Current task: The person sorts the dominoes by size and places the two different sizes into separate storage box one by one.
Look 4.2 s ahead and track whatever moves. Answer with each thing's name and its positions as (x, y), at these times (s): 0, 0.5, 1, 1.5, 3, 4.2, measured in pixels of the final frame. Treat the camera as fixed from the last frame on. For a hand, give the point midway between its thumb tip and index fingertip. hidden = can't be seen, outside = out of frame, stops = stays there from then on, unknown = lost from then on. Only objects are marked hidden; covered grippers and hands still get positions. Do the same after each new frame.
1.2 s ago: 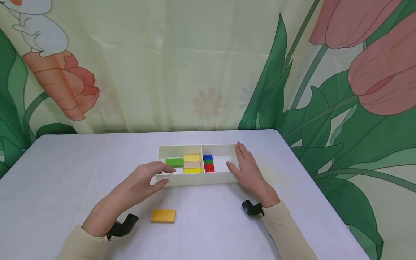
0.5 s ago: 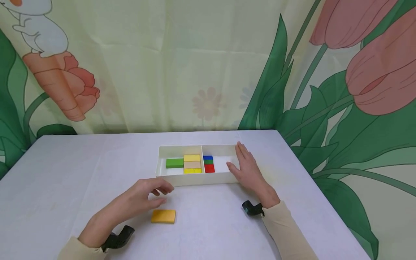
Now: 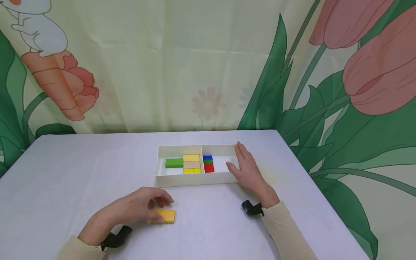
large orange-yellow domino: (164, 216) (164, 214) (168, 207) (168, 201) (172, 165) (176, 168)
left hand: (170, 213) (168, 217) (171, 210) (171, 204) (175, 167) (177, 170)

